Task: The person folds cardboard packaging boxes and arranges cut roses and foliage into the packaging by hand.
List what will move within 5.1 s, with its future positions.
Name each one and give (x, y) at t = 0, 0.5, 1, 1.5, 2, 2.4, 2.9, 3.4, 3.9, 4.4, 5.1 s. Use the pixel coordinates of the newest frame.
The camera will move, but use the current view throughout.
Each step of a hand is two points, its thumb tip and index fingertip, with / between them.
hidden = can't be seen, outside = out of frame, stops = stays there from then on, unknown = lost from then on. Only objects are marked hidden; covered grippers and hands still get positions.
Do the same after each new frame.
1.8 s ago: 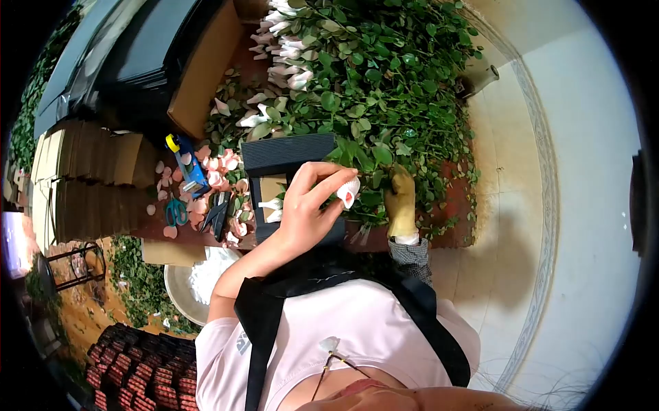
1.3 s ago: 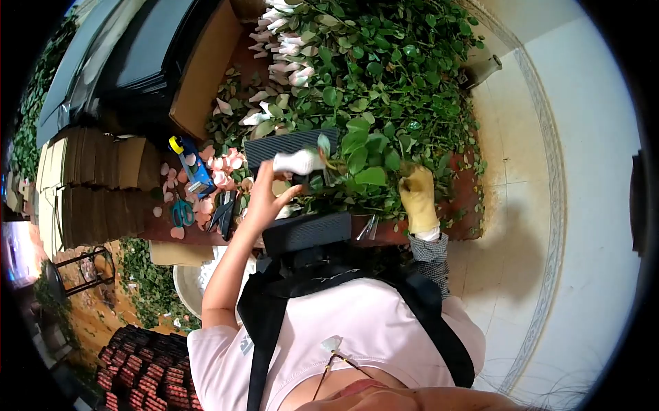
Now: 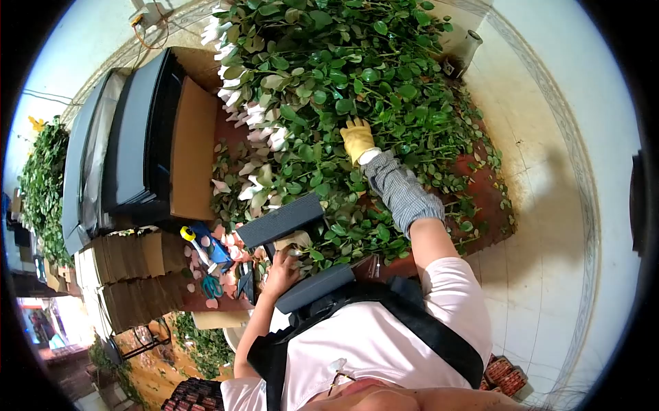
leafy rose with white net sleeve: hidden (343, 84) (355, 227) (350, 230) (348, 225) hidden hidden hidden hidden hidden hidden
left hand: (297, 272)/(295, 259) (297, 270)/(294, 259) (294, 270)/(287, 252) (294, 270)/(283, 248) (297, 264)/(286, 248) (295, 266)/(285, 251) (294, 269)/(287, 251) (287, 272)/(287, 279) (287, 275)/(282, 277) (265, 269)/(261, 274) (270, 260)/(267, 263)
right hand: (347, 137)/(346, 129) (384, 106)/(380, 98) (390, 216)/(384, 216) (395, 216)/(387, 207) (381, 212)/(380, 206) (381, 218)/(376, 203) (383, 213)/(384, 197) (307, 266)/(311, 265) (306, 272)/(311, 265) (300, 264)/(304, 256) (300, 253)/(304, 244)

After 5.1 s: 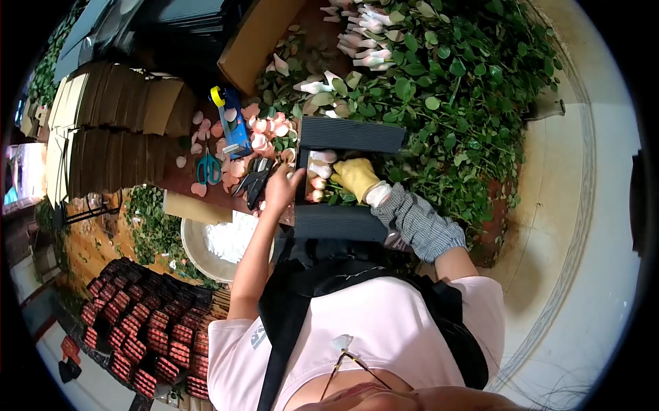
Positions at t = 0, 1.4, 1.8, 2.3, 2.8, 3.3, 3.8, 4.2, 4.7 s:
left hand: (300, 170)/(292, 171) (274, 160)/(275, 161) (327, 176)/(331, 160) (194, 237)/(186, 236) (292, 177)/(292, 178) (298, 184)/(300, 176) (310, 188)/(309, 176) (311, 194)/(309, 177) (320, 199)/(312, 175)
right hand: (333, 178)/(340, 170) (347, 163)/(350, 164) (340, 163)/(347, 166) (343, 161)/(348, 162) (344, 173)/(342, 158) (319, 191)/(325, 182) (321, 197)/(327, 180) (332, 177)/(336, 172) (327, 182)/(332, 175)

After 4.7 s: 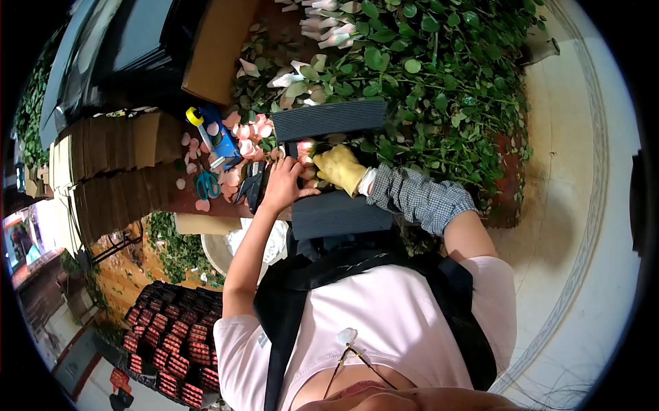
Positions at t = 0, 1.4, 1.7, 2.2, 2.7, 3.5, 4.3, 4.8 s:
left hand: (316, 191)/(302, 169) (308, 189)/(303, 171) (308, 190)/(303, 172) (304, 188)/(305, 173) (308, 188)/(307, 175) (309, 158)/(295, 146) (306, 161)/(297, 152) (281, 170)/(285, 173)
right hand: (320, 172)/(324, 164) (408, 181)/(407, 162) (323, 177)/(321, 164) (318, 170)/(324, 165) (320, 169)/(321, 166) (322, 168)/(323, 157) (315, 156)/(313, 148) (309, 162)/(315, 156)

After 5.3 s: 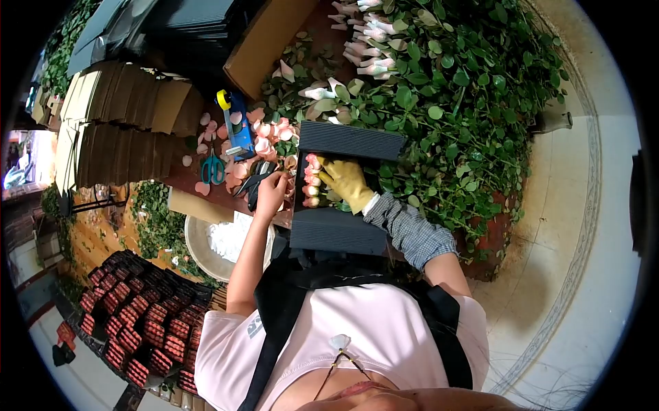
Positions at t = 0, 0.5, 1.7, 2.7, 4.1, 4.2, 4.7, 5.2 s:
black cardboard sheet: hidden hidden (308, 64) (354, 131) (349, 130) stops
small brown cardboard insert: hidden hidden hidden hidden (218, 134) (271, 192) (320, 182) (325, 180)
left hand: (286, 174)/(289, 178) (309, 178)/(313, 182) (272, 181)/(284, 187) (325, 174)/(323, 150) (209, 139)/(211, 132) (268, 184)/(269, 179) (316, 177)/(304, 174) (315, 184)/(315, 178)
right hand: (318, 174)/(318, 156) (319, 174)/(321, 160) (392, 169)/(366, 160) (338, 201)/(322, 168) (336, 202)/(323, 167) (334, 188)/(324, 168) (334, 190)/(328, 167) (352, 217)/(343, 191)

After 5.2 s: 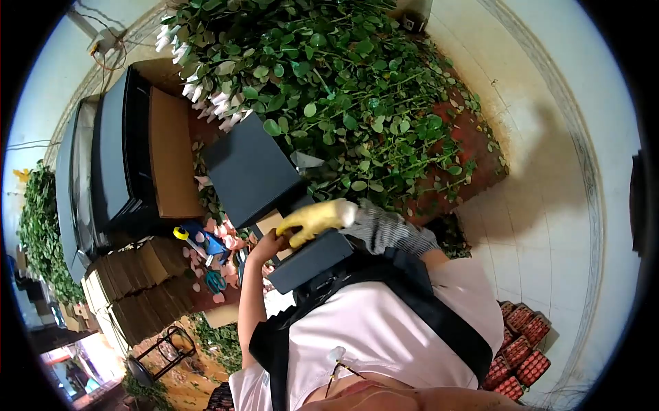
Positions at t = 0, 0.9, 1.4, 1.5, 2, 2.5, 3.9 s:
pair of leafy net-sleeved roses: hidden (346, 90) (370, 121) (353, 143) (347, 192) (346, 196) (350, 199)
left hand: (282, 238)/(282, 233) (287, 239)/(283, 236) (285, 232)/(285, 235) (276, 225)/(283, 234) (285, 236)/(284, 226) (280, 227)/(281, 222) (280, 226)/(279, 222)
right hand: (293, 247)/(281, 233) (350, 85)/(341, 81) (449, 113)/(447, 96) (431, 126)/(426, 115) (357, 191)/(352, 180) (369, 178)/(359, 168) (436, 153)/(434, 148)

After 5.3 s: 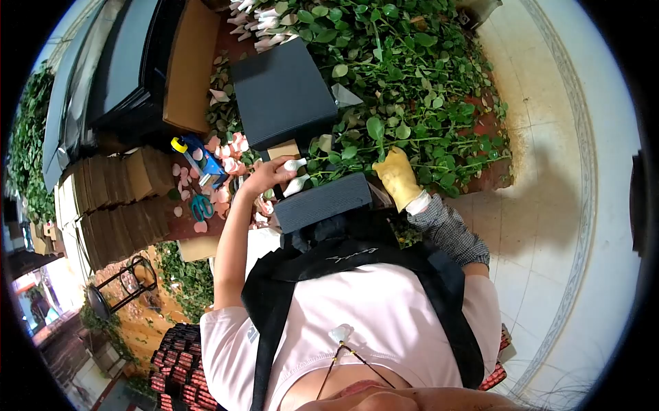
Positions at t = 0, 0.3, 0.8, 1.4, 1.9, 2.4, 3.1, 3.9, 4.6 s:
leafy rose with white net sleeve: hidden hidden hidden hidden (358, 59) (418, 73) (392, 101) (371, 147) (362, 154)
left hand: (295, 171)/(295, 160) (300, 190)/(292, 166) (301, 182)/(300, 158) (292, 172)/(294, 159) (298, 186)/(296, 161) (299, 189)/(294, 166) (297, 189)/(289, 168) (289, 181)/(284, 160) (287, 176)/(288, 156)
right hand: (377, 167)/(378, 170) (381, 166)/(383, 172) (387, 161)/(392, 140) (394, 137)/(389, 119) (362, 67)/(360, 69) (459, 74)/(459, 63) (468, 114)/(464, 100) (416, 124)/(413, 109) (471, 93)/(470, 73)

